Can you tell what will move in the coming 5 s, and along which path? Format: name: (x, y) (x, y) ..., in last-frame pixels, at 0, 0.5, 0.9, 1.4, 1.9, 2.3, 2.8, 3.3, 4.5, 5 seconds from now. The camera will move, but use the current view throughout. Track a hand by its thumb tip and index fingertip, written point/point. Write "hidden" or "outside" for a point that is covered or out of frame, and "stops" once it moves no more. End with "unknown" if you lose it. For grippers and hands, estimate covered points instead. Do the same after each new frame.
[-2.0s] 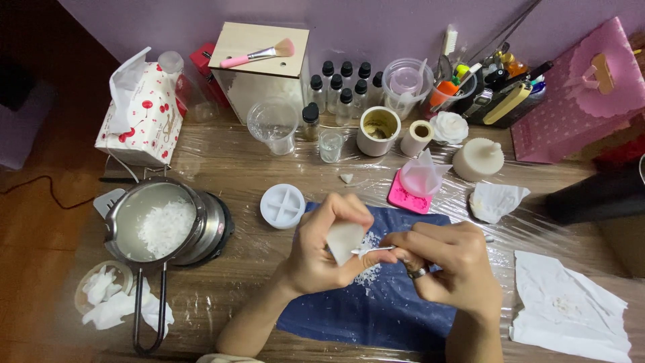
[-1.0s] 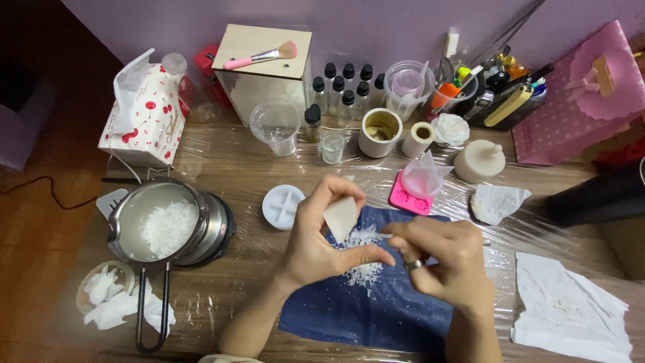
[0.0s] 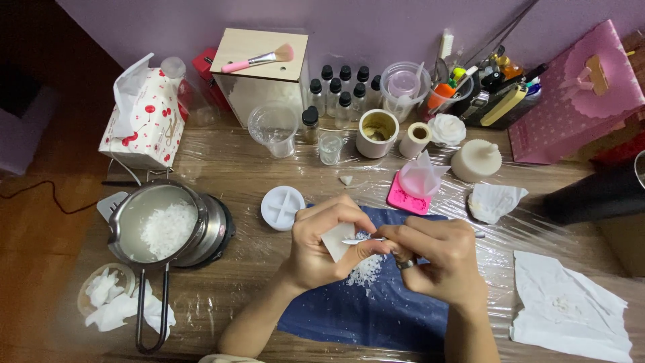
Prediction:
white wax chunk: (338, 240) (335, 240) (339, 227) (341, 223) (339, 238) (338, 244) (341, 224) (342, 224) (341, 223) (328, 211)
thin metal spatula: (409, 238) (408, 233) (414, 223) (408, 241) (410, 237) (411, 232) (416, 224) (408, 240) (424, 221) (419, 233)
left hand: (390, 247)/(371, 232) (387, 236)/(368, 235) (390, 234)/(376, 208) (388, 258)/(373, 194) (385, 247)/(380, 214) (380, 235)/(380, 226) (397, 245)/(384, 197) (386, 257)/(376, 191) (384, 244)/(359, 185) (336, 237)/(342, 196)
right hand: (404, 244)/(380, 241) (403, 235)/(376, 229) (400, 220)/(385, 212) (394, 244)/(383, 248) (399, 240)/(383, 242) (411, 240)/(383, 233) (390, 222)/(382, 226) (393, 243)/(380, 249) (407, 218)/(397, 223) (396, 235)/(382, 229)

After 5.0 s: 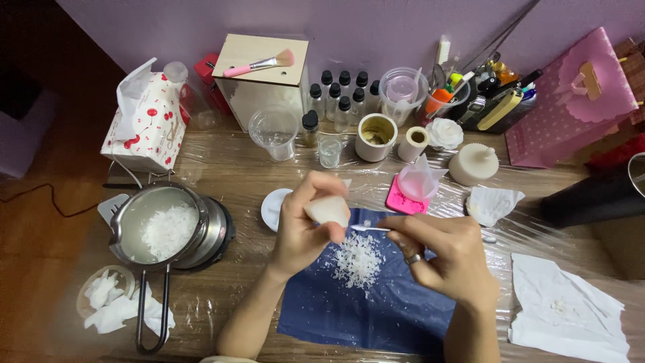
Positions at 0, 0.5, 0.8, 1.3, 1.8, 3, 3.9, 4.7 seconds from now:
white wax chunk: (329, 211) (330, 199) (337, 198) (337, 210) (339, 224) (335, 223) (334, 214) (340, 230)
thin metal spatula: (418, 234) (408, 234) (410, 227) (407, 236) (409, 236) (405, 236) (403, 240) (408, 234)
left hand: (337, 236)/(342, 197) (319, 199)/(343, 190) (378, 256)/(348, 186) (379, 248)/(349, 196) (382, 246)/(348, 211) (378, 242)/(341, 213) (379, 245)/(342, 194) (379, 234)/(347, 223)
right hand: (395, 235)/(381, 229) (382, 234)/(372, 233) (393, 228)/(379, 224) (393, 232)/(372, 231) (392, 233)/(373, 231) (391, 232)/(371, 231) (387, 239)/(366, 238) (394, 226)/(375, 225)

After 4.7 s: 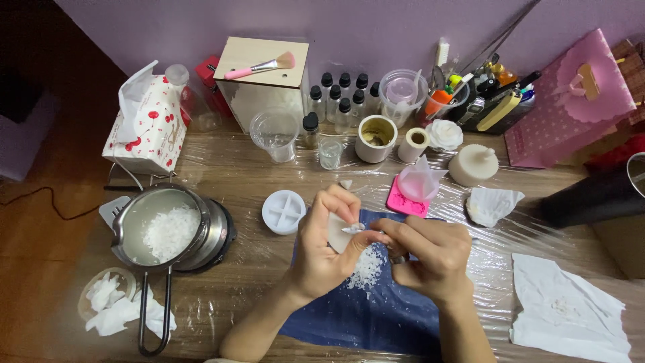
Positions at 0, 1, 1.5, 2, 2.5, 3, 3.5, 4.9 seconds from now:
white wax chunk: (341, 231) (334, 217) (335, 229) (334, 234) (331, 240) (331, 245) (337, 257) (328, 231)
thin metal spatula: (408, 235) (411, 242) (405, 246) (403, 250) (407, 252) (409, 250) (412, 252) (421, 231)
left hand: (380, 235)/(347, 224) (376, 267)/(364, 205) (382, 266)/(364, 213) (377, 273)/(359, 216) (376, 276)/(353, 217) (380, 274)/(348, 218) (383, 268)/(361, 234) (370, 234)/(370, 226)
right hand: (394, 227)/(375, 226) (390, 243)/(376, 244) (391, 248)/(376, 247) (391, 248)/(376, 247) (396, 245)/(376, 243) (393, 246)/(374, 245) (408, 245)/(379, 247) (395, 223)/(385, 217)

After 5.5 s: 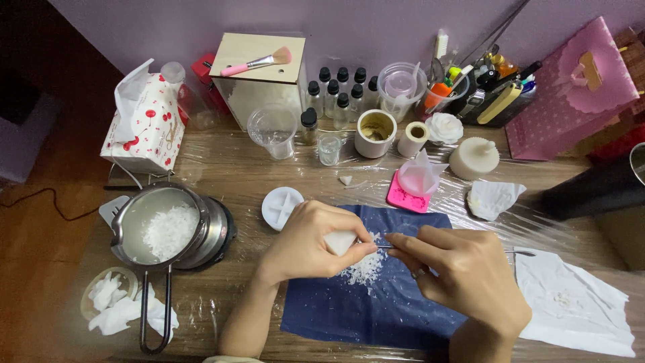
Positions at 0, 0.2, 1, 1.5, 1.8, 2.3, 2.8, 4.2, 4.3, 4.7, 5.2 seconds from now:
white wax chunk: (340, 241) (335, 238) (335, 241) (332, 252) (329, 245) (330, 234) (331, 240) (329, 245) (332, 241) (328, 238) (345, 236)
thin metal spatula: (438, 250) (453, 251) (416, 253) (415, 247) (411, 239) (406, 243) (406, 245) (409, 235) (411, 229) (434, 237) (448, 244)
left hand: (375, 247)/(367, 248) (373, 241)/(362, 245) (383, 273)/(374, 231) (388, 258)/(373, 244) (379, 235)/(372, 230) (381, 261)/(371, 214) (382, 269)/(377, 220) (384, 239)/(376, 232) (385, 251)/(381, 222) (374, 233)/(369, 229) (379, 257)/(359, 225)
right hand: (395, 253)/(389, 240) (411, 251)/(402, 239) (398, 255)/(388, 259) (406, 246)/(384, 248) (401, 235)/(380, 229) (388, 245)/(379, 248) (389, 247)/(379, 250) (400, 234)/(379, 231) (392, 226)/(385, 226) (402, 230)/(397, 223) (435, 243)/(404, 235)

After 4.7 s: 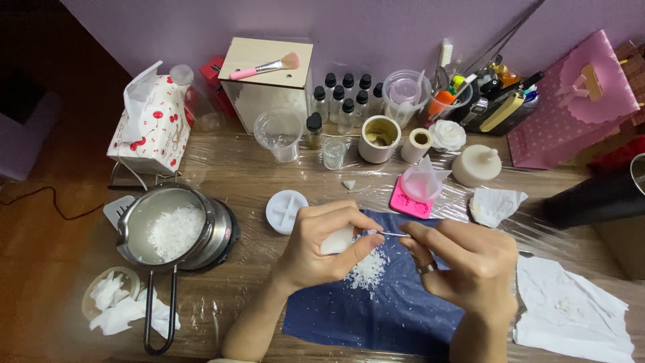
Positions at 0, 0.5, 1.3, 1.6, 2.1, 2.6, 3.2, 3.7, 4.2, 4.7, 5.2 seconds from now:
white wax chunk: (338, 240) (354, 239) (350, 223) (352, 229) (350, 233) (342, 236) (345, 221) (348, 232) (342, 241) (344, 229) (348, 237)
thin metal spatula: (441, 241) (455, 248) (425, 253) (424, 251) (425, 244) (419, 239) (418, 243) (420, 245) (419, 244) (415, 248) (420, 249)
left hand: (383, 236)/(378, 232) (387, 260)/(368, 228) (392, 258)/(378, 212) (393, 258)/(385, 210) (393, 247)/(383, 225) (389, 236)/(373, 230) (386, 248)/(371, 201) (387, 247)/(380, 220) (387, 243)/(374, 237) (386, 261)/(375, 215) (390, 258)/(381, 226)
right hand: (410, 234)/(405, 227) (442, 247)/(412, 239) (398, 256)/(382, 246) (411, 252)/(386, 247) (410, 238)/(387, 236) (403, 231)/(384, 226) (401, 241)/(379, 236) (413, 248)/(381, 239) (395, 236)/(383, 233) (409, 250)/(378, 244) (407, 247)/(378, 247)

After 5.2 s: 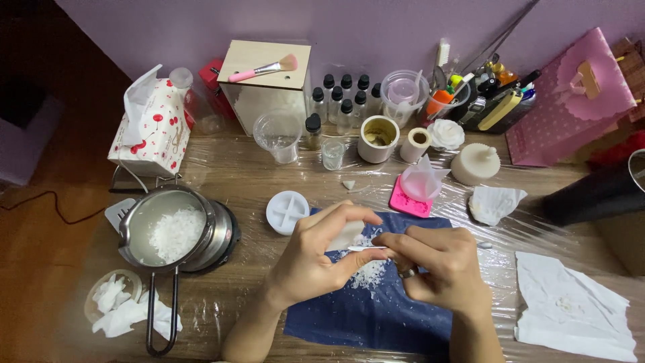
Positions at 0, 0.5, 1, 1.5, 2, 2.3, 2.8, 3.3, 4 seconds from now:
white wax chunk: (346, 236) (341, 242) (334, 226) (344, 234) (353, 240) (348, 234) (349, 240) (348, 240) (344, 250)
thin metal spatula: (417, 247) (416, 245) (425, 242) (444, 256) (455, 264) (435, 261) (431, 255) (430, 255) (428, 248)
left hand: (387, 256)/(378, 224) (387, 249)/(377, 232) (382, 247)/(366, 218) (379, 244)/(379, 228) (385, 256)/(380, 232) (379, 244)/(380, 223) (387, 266)/(374, 230) (389, 263)/(374, 228) (389, 247)/(376, 241)
right hand: (405, 246)/(376, 246) (402, 239)/(379, 234) (403, 241)/(388, 235) (408, 253)/(396, 248) (425, 260)/(410, 253) (402, 263)/(396, 259) (412, 254)/(388, 254) (412, 255)/(389, 254) (406, 242)/(391, 235)

